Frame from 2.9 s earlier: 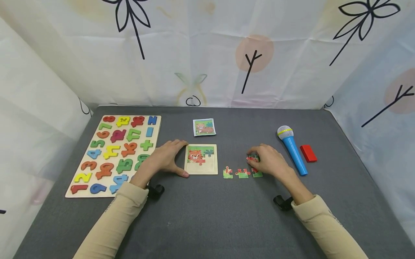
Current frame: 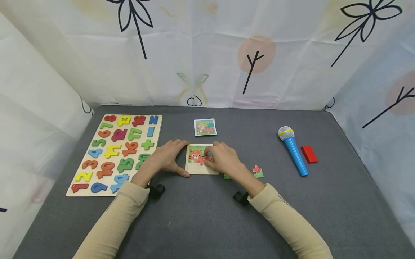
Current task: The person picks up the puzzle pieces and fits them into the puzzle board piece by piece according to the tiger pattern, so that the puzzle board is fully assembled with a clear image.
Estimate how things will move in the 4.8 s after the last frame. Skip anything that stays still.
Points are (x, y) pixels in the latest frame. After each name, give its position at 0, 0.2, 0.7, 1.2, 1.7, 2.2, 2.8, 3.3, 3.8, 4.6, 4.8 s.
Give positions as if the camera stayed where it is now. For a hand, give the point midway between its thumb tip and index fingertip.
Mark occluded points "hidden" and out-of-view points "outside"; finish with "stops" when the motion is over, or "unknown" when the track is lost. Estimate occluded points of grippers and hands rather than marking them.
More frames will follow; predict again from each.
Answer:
green corner puzzle piece with tiger paw: (226, 177) (226, 177) (226, 177) (226, 177) (226, 177) (226, 177) (228, 173) (228, 173) (227, 172) (198, 166) (195, 166)
right hand: (203, 160) (203, 161) (204, 160) (205, 160) (209, 159) (222, 165) (224, 175) (224, 176) (223, 174) (194, 169) (191, 169)

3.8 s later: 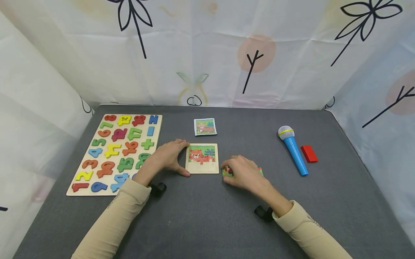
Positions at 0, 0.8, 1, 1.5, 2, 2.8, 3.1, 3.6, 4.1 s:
green corner puzzle piece with tiger paw: (227, 171) (198, 166) (195, 165) stops
right hand: (223, 174) (194, 168) (191, 168) (188, 166) (189, 166) (198, 168) (211, 171) (232, 174) (237, 175)

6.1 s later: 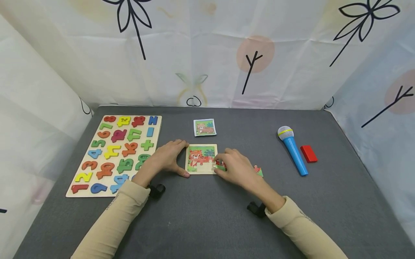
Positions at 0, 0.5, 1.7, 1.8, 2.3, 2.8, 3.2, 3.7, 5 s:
green edge puzzle piece with tiger legs: (220, 165) (204, 165) (200, 167) stops
right hand: (213, 168) (198, 168) (198, 167) (198, 168) (204, 167) (229, 167) (243, 169) (251, 175) (251, 175)

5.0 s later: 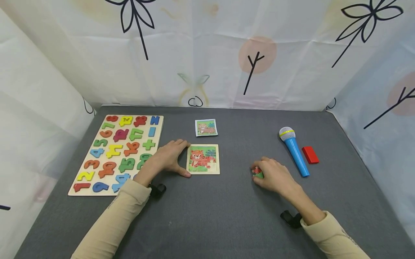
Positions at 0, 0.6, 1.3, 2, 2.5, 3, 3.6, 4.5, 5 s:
green and orange corner puzzle piece: (257, 173) (246, 170) (220, 167) (211, 165) stops
right hand: (252, 175) (241, 173) (215, 169) (205, 169) (207, 168) (207, 169) stops

